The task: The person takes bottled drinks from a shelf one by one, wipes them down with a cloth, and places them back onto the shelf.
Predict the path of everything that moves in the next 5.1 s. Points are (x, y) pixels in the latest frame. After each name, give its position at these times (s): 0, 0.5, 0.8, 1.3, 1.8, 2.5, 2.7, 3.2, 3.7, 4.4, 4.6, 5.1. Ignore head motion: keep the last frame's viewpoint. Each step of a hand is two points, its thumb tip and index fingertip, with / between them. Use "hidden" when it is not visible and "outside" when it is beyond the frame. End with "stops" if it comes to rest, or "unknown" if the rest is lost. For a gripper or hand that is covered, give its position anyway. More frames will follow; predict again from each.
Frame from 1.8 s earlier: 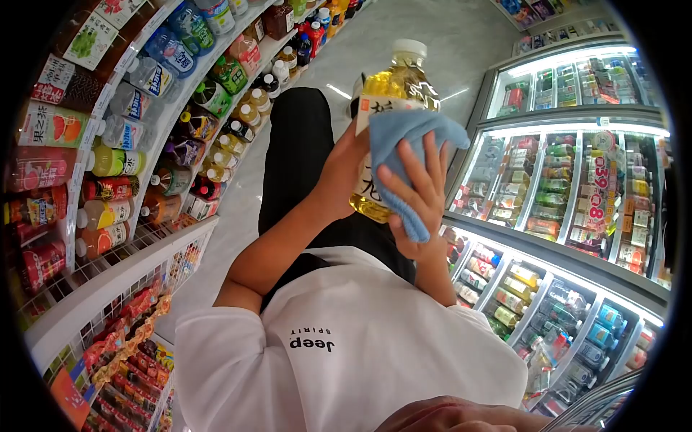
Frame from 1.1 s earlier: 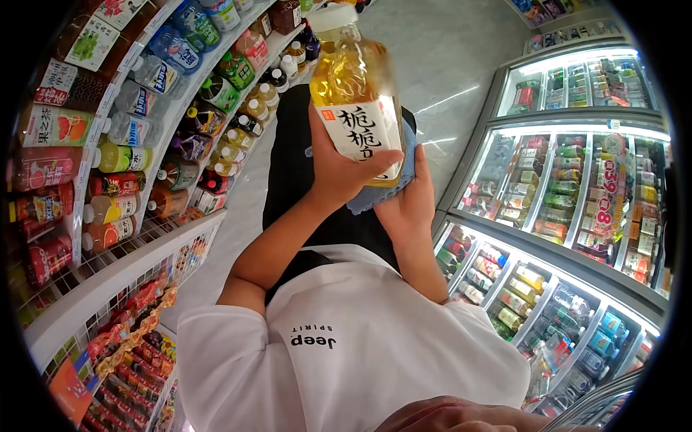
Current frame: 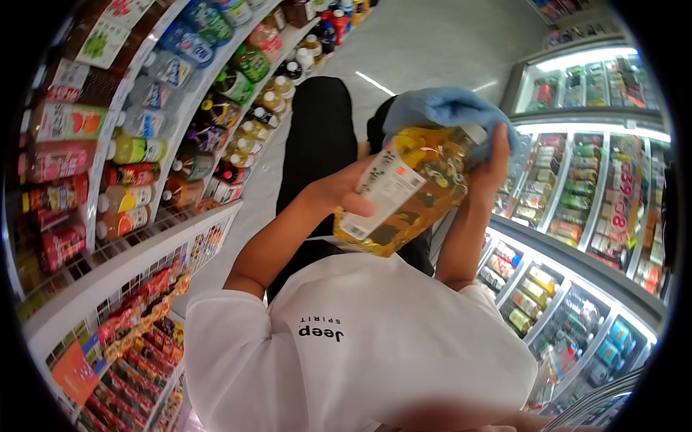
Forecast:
yellow tea bottle with white cap and label: (405, 186) (388, 126) (417, 119) (391, 139) (377, 105) (312, 19) (308, 23) (309, 17) (305, 21) (297, 24) (291, 24) (289, 24)
light blue cloth: (449, 113) (435, 145) (405, 147) (350, 152) (412, 109) (402, 109) (400, 111) stops
left hand: (368, 211)/(412, 160) (408, 171)/(383, 96) (428, 157)/(398, 88) (415, 94)/(405, 82) (381, 58)/(376, 54) (307, 5)/(294, 4) (308, 10)/(293, 6) (313, 9)/(295, 5) (306, 14)/(288, 9) (295, 16)/(277, 11) (284, 13)/(269, 8) (303, 1)/outside
right hand: (506, 124)/(465, 97) (463, 148)/(438, 130) (442, 139)/(409, 120) (419, 127)/(385, 122) (409, 104)/(391, 106) (425, 99)/(405, 98) stops

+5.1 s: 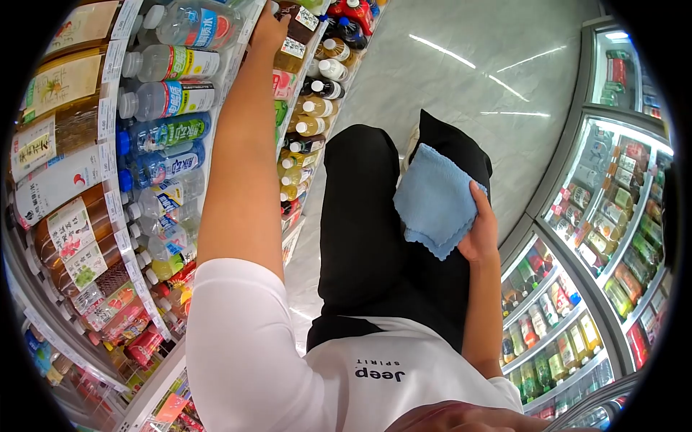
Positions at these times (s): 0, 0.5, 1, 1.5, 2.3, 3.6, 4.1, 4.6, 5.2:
light blue cloth: (436, 200) (437, 199) (437, 202) (447, 204) (457, 338) (356, 326) (369, 297) (370, 321) (372, 322)
dark brown tea bottle with white cap and label: (298, 24) (305, 25) (303, 27) (373, 126) (415, 324) (373, 285) (383, 282) (383, 265) (379, 267)
left hand: (287, 17)/(266, 5) (294, 13)/(282, 5) (296, 17)/(282, 4) (346, 113)/(320, 70) (416, 379)/(365, 341) (346, 258)/(379, 262) (354, 251)/(389, 251) (354, 244)/(398, 241) (347, 256)/(385, 251)
right hand: (475, 182)/(446, 176) (474, 181)/(444, 175) (477, 184)/(446, 175) (488, 192)/(457, 177) (481, 345)/(466, 320) (362, 347)/(341, 337) (375, 313)/(360, 296) (371, 346)/(357, 335) (370, 348)/(358, 336)

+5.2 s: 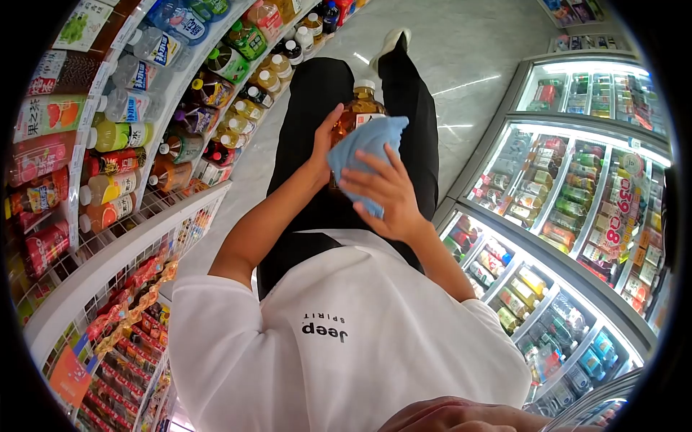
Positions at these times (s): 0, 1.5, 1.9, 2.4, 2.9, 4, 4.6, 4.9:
light blue cloth: (368, 157) (371, 86) (382, 94) (350, 148) (367, 148) (361, 121) (369, 144) (377, 104)
dark brown tea bottle with white cap and label: (360, 132) (345, 133) (362, 141) (348, 115) (365, 114) (352, 126) (361, 112) (362, 132)
left hand: (341, 106)/(370, 112) (332, 102)/(375, 115) (351, 103)/(383, 117) (328, 100)/(365, 104) (340, 100)/(377, 110) (330, 109)/(366, 115) (346, 113)/(368, 119) (347, 116)/(370, 121)
right hand: (359, 201)/(347, 184) (377, 99)/(362, 85) (389, 114)/(373, 97) (352, 189)/(336, 166) (360, 187)/(354, 157) (357, 157)/(348, 133) (368, 183)/(363, 155) (390, 118)/(382, 93)

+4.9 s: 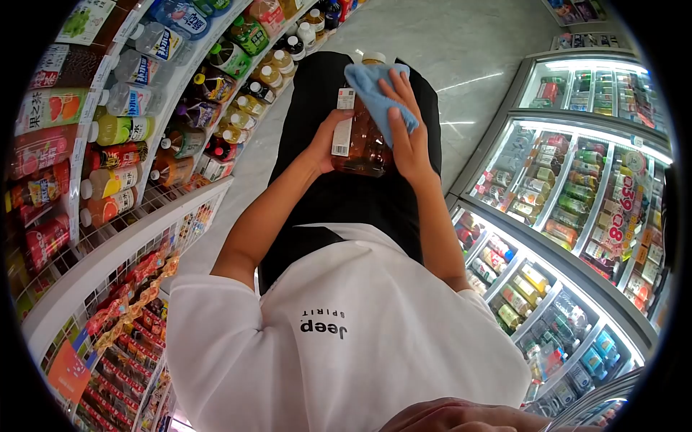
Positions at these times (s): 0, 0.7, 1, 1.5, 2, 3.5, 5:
light blue cloth: (378, 95) (379, 101) (350, 146) (357, 148) (353, 127) (381, 129) (484, 106)
dark brown tea bottle with white cap and label: (364, 124) (365, 135) (351, 105) (352, 108) (355, 106) (361, 75) (408, 159)
left hand: (349, 108)/(372, 113) (354, 113)/(375, 117) (324, 99)/(363, 99) (327, 99)/(365, 102) (329, 92)/(375, 101) (321, 57)/(361, 40) (410, 182)/(413, 128)
right hand: (392, 109)/(384, 84) (396, 112)/(381, 94) (364, 186)/(347, 167) (367, 186)/(362, 151) (369, 158)/(358, 127) (372, 165)/(364, 146) (494, 129)/(469, 107)

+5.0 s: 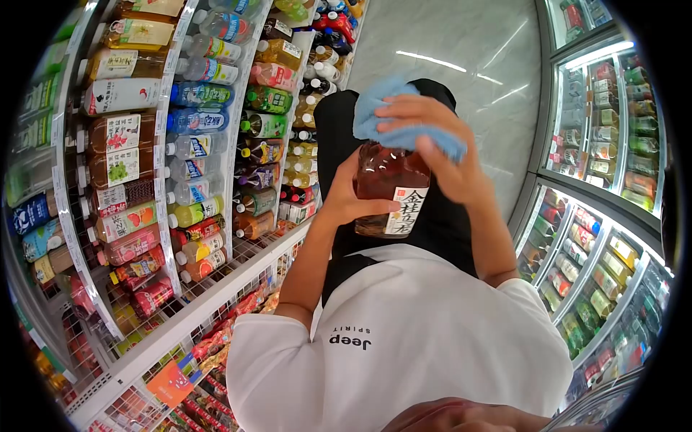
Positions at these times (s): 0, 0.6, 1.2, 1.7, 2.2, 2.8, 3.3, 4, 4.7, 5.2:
light blue cloth: (402, 117) (416, 107) (396, 115) (391, 101) (410, 110) (419, 140) (420, 139) (418, 135) (418, 135) (416, 142)
dark brown tea bottle with white cap and label: (391, 186) (344, 98) (359, 82) (343, 58) (300, 28) (299, 21) (296, 27) (292, 33) (286, 31) (286, 31)
left hand: (396, 209)/(390, 153) (356, 104)/(331, 78) (345, 67)/(329, 46) (312, 38)/(308, 40) (295, 16)/(275, 20) (296, 11)/(278, 12) (293, 19)/(278, 18) (280, 24)/(263, 23) (332, 82)/(324, 65) (349, 127)/(326, 106)
right hand: (419, 138)/(392, 126) (435, 89)/(410, 89) (411, 69)/(388, 71) (411, 75)/(391, 76) (430, 97)/(414, 103) (447, 127)/(425, 132) (448, 125)/(426, 130) (447, 120)/(425, 125) stops

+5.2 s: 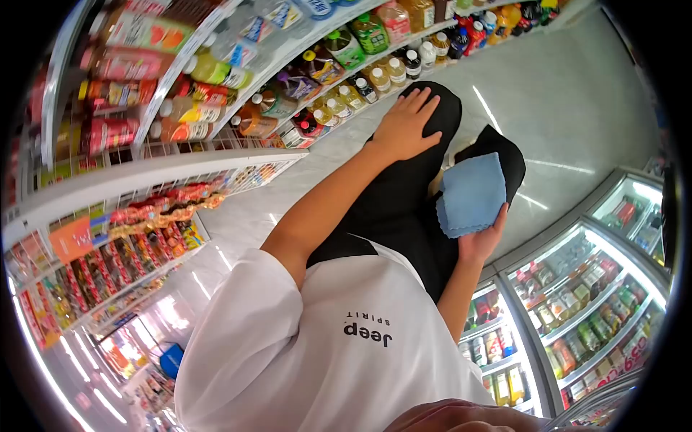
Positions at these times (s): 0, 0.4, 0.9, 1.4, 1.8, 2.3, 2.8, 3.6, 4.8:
light blue cloth: (471, 194) (470, 198) (471, 176) (459, 180) (471, 180) (532, 228) (537, 284) (518, 309) (522, 301)
left hand: (438, 132)/(437, 98) (424, 131)/(423, 113) (468, 210)/(478, 170) (464, 213)/(474, 174) (354, 120)/(353, 115) (306, 138)/(302, 127) (310, 136)/(308, 124) (314, 134)/(310, 125) (315, 130)/(312, 127)
right hand: (506, 206)/(490, 185) (504, 207)/(491, 186) (487, 195)/(473, 170) (481, 195)/(468, 173) (500, 191)/(491, 170) (552, 251)/(552, 233) (550, 304)/(554, 290) (529, 325)/(532, 315) (535, 318)/(535, 305)

